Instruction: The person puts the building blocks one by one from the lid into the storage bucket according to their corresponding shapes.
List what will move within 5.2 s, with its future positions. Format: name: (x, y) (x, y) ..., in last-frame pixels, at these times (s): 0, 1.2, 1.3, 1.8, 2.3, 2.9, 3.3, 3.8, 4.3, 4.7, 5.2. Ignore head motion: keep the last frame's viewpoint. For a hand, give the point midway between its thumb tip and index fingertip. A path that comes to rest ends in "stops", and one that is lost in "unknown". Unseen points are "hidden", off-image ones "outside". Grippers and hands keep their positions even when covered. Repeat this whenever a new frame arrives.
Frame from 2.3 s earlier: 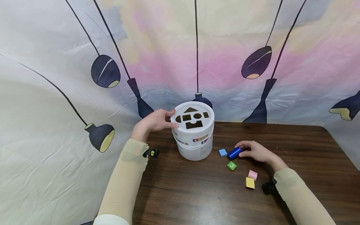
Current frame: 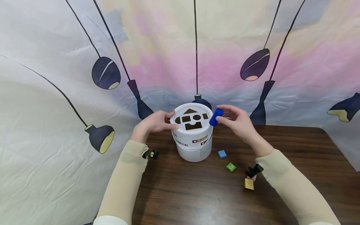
dark blue cylinder block: (216, 117) (197, 113) (197, 113) hidden hidden hidden hidden hidden hidden hidden hidden
pink half-round block: (253, 178) (253, 178) (253, 178) (253, 178) (253, 178) (253, 178) (253, 178) (251, 176) (251, 175) (255, 169) (254, 165)
right hand: (214, 112) (192, 110) (192, 111) (194, 111) (221, 128) (245, 168) (246, 174) (246, 176) (247, 175) (248, 172) (248, 164)

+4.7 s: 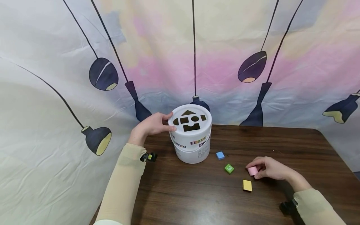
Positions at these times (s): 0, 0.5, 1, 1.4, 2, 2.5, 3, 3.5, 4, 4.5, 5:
pink half-round block: (253, 171) (252, 166) (244, 147) (223, 130) (198, 119) (189, 118) (182, 118) (177, 118) (177, 118) hidden hidden
right hand: (246, 173) (246, 165) (237, 146) (218, 130) (193, 120) (182, 116) (175, 116) (170, 118) (170, 118) (170, 119) (173, 117)

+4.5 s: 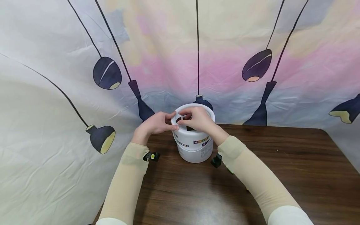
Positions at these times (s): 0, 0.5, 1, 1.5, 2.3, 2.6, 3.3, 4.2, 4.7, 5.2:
yellow half-round block: (250, 186) (250, 186) (250, 186) (250, 186) (252, 185) (251, 185) (250, 184) (249, 182) (249, 180) (247, 175)
right hand: (173, 118) (176, 117) (206, 116) (230, 150) (245, 182) (245, 184) (246, 188) (245, 186) (244, 184) (242, 177)

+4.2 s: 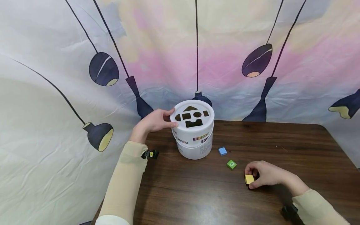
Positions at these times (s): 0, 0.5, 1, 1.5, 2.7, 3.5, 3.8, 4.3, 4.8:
yellow half-round block: (249, 179) (249, 177) (247, 172) (243, 168) (226, 145) (215, 138) (209, 131) (193, 121) (182, 115)
right hand: (244, 183) (243, 180) (241, 174) (239, 169) (222, 146) (212, 137) (205, 131) (188, 122) (176, 115)

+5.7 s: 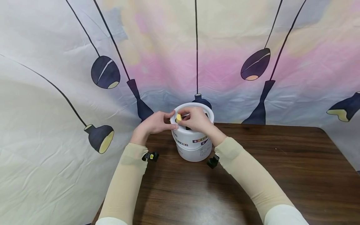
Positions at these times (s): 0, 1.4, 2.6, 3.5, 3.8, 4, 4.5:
right hand: (173, 117) (180, 112) (225, 159) (225, 169) stops

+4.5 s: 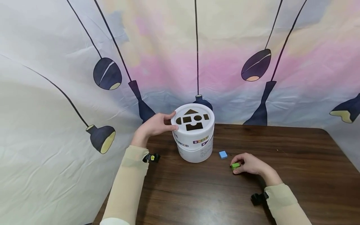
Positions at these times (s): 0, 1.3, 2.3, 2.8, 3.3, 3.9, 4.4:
green square number block: (236, 166) (236, 154) (217, 121) (211, 113) (209, 113) (207, 114) hidden
right hand: (228, 171) (231, 154) (213, 121) (206, 113) (202, 113) stops

